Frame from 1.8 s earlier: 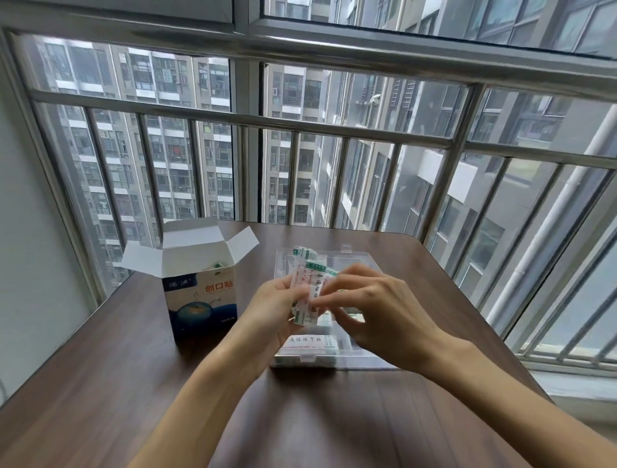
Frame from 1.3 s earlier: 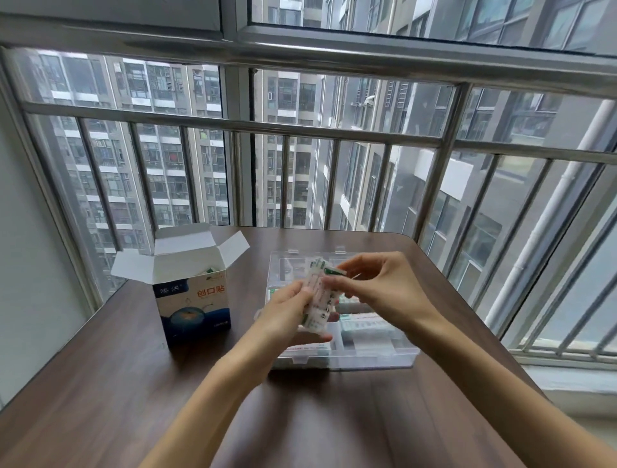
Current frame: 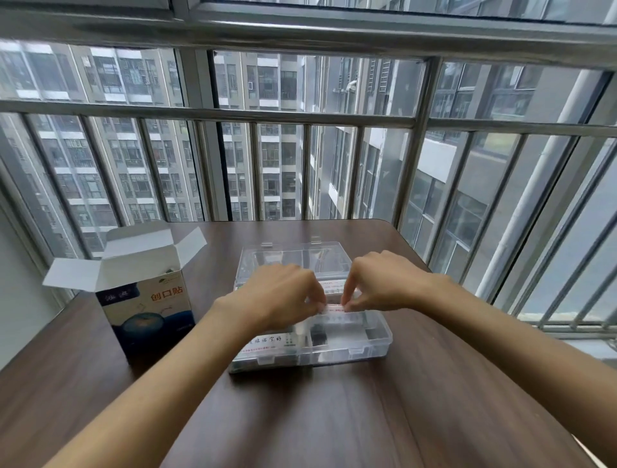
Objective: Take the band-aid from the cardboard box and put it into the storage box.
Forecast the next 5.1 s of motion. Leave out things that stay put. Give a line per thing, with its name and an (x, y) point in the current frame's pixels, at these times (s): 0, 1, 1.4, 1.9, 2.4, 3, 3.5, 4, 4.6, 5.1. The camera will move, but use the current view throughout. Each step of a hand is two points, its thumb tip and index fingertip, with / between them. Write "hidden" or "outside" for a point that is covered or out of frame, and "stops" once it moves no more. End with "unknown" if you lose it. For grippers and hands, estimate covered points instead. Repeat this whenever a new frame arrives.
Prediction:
blue and white cardboard band-aid box: (145, 303) (145, 303) (145, 303) (145, 303) (145, 303) (146, 283) (135, 290) (143, 289) stops
left hand: (329, 297)/(333, 295) (334, 317)/(332, 296) (333, 318)/(325, 308) (332, 318)/(323, 313) (232, 229)/(230, 224) (119, 281)/(94, 242) (111, 272)/(98, 246) (113, 273)/(97, 247) (108, 271)/(96, 247) (103, 287)/(101, 244)
right hand: (338, 305)/(336, 299) (359, 307)/(368, 306) (349, 308)/(368, 311) (341, 305)/(344, 300) (295, 261)/(295, 257) (192, 300)/(190, 302) (176, 274)/(166, 282) (163, 306)/(172, 295) (158, 309)/(167, 289) (156, 291)/(149, 287)

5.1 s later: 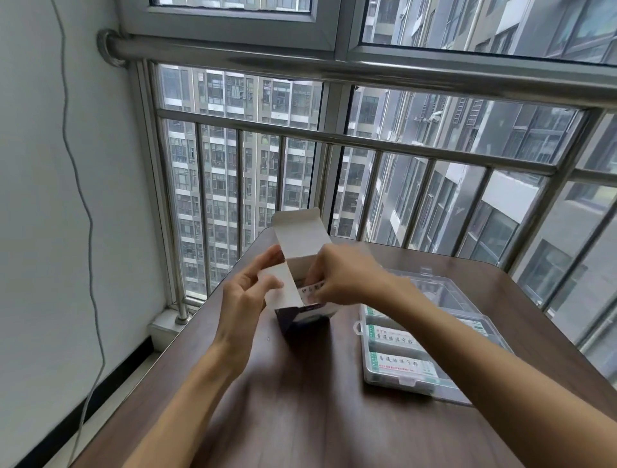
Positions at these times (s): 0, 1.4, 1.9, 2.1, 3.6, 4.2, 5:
blue and white cardboard band-aid box: (304, 290) (301, 302) stops
bunch of green and white band-aids: (311, 292) (427, 293) (423, 313) (424, 316) (490, 306) (467, 344) (471, 353)
left hand: (281, 279)/(285, 244) (402, 300)/(415, 310) (420, 307)/(429, 304) (425, 309)/(432, 303) (470, 299)/(482, 304) (455, 337)/(458, 331) (470, 362)/(454, 341)
right hand: (312, 291)/(303, 286) (461, 272)/(460, 267) (427, 305)/(427, 291) (428, 308)/(422, 301) (496, 304)/(487, 294) (472, 344)/(468, 336) (481, 346)/(508, 360)

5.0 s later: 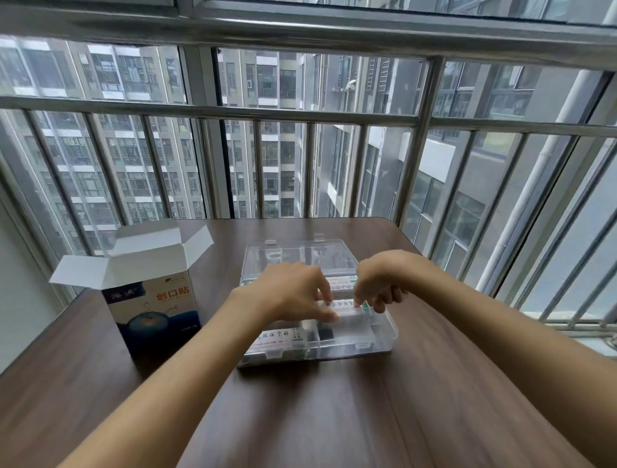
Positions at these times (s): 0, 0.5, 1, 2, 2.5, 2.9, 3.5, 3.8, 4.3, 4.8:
blue and white cardboard band-aid box: (150, 303) (150, 303) (150, 303) (150, 303) (155, 282) (145, 292) (143, 291) (149, 295) stops
bunch of green and white band-aids: hidden hidden hidden hidden hidden hidden hidden hidden (123, 294) (165, 239)
left hand: (341, 317)/(332, 299) (340, 316)/(328, 296) (326, 268)/(332, 266) (117, 259)/(56, 231) (115, 263)/(115, 260) (110, 266)/(124, 260) (104, 262)/(110, 259) (112, 269)/(120, 268) (91, 261)/(87, 252) (82, 268)/(66, 254)
right hand: (356, 298)/(375, 306) (355, 305)/(371, 308) (356, 279)/(368, 282) (168, 275)/(162, 250) (209, 298)/(190, 301) (165, 303)/(169, 293) (160, 306)/(173, 312) (158, 316)/(171, 335) (113, 311)/(125, 314) (145, 232)/(148, 233)

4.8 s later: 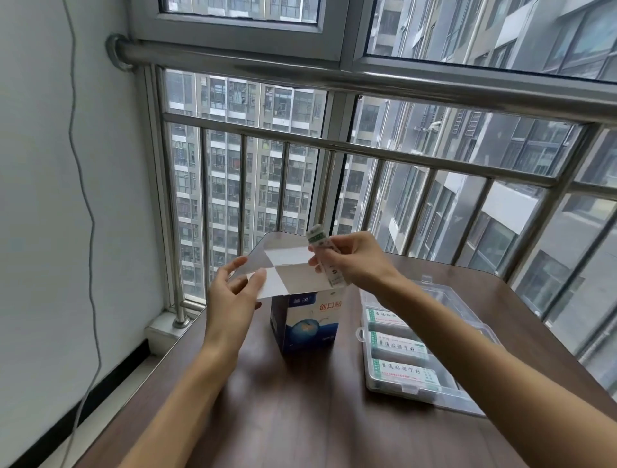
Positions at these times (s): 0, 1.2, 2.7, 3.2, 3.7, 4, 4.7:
bunch of green and white band-aids: (326, 257) (475, 321) (483, 388) (484, 402) (485, 394) stops
left hand: (261, 267)/(249, 252) (456, 313)/(451, 297) (463, 367)/(473, 379) (478, 407)/(466, 382) (479, 393)/(465, 373) (406, 274)/(389, 286) (290, 279)/(290, 273)
right hand: (315, 248)/(310, 248) (486, 318)/(471, 308) (494, 388)/(482, 387) (491, 386)/(473, 382) (486, 376)/(492, 366) (455, 334)/(456, 330) (353, 317)/(349, 320)

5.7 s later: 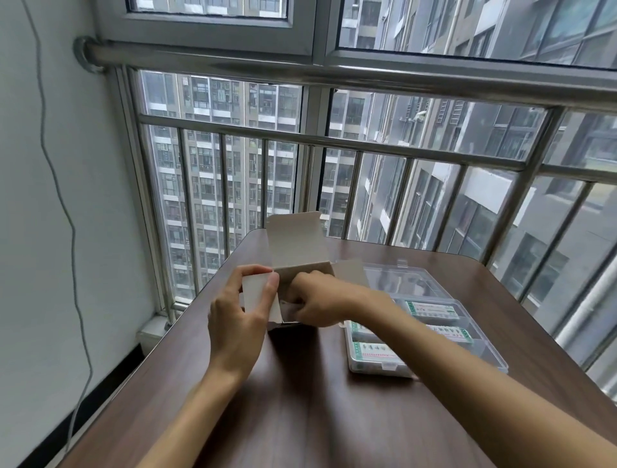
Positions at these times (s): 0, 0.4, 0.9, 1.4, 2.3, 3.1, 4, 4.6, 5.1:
bunch of green and white band-aids: hidden (296, 304) (320, 248) (387, 281) (425, 303) (434, 323) (470, 314) (465, 370) (461, 370)
left hand: (272, 275)/(269, 270) (273, 272)/(269, 271) (266, 250)/(260, 249) (377, 285)/(373, 289) (396, 307)/(415, 303) (433, 336)/(432, 314) (454, 303)/(449, 300) (471, 362)/(449, 349) (451, 373)/(446, 351)
right hand: (293, 308)/(306, 311) (301, 329)/(317, 318) (316, 248)/(311, 245) (377, 273)/(367, 273) (463, 281)/(472, 276) (438, 296)/(424, 302) (471, 319)/(463, 305) (471, 355)/(451, 355) (477, 346)/(484, 346)

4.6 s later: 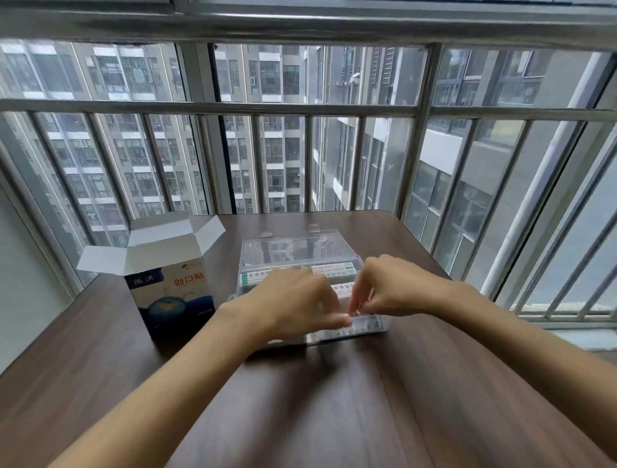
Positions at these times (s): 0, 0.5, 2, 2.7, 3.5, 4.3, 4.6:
blue and white cardboard band-aid box: (169, 286) (169, 286) (169, 286) (149, 284) stops
bunch of green and white band-aids: (351, 324) (349, 325) hidden (308, 331) stops
bunch of green and white band-aids: hidden hidden hidden hidden hidden (209, 243) (250, 270)
left hand: (355, 316)/(342, 306) (341, 330)/(341, 308) (125, 257)/(101, 252) (95, 260)/(116, 273) (87, 256)/(108, 273) (59, 226)/(81, 235) (250, 252)/(258, 254)
right hand: (361, 307)/(344, 312) (365, 298)/(371, 296) (181, 277)/(172, 231) (183, 294)/(156, 288) (149, 294)/(136, 294) (202, 244)/(194, 232) (247, 261)/(245, 249)

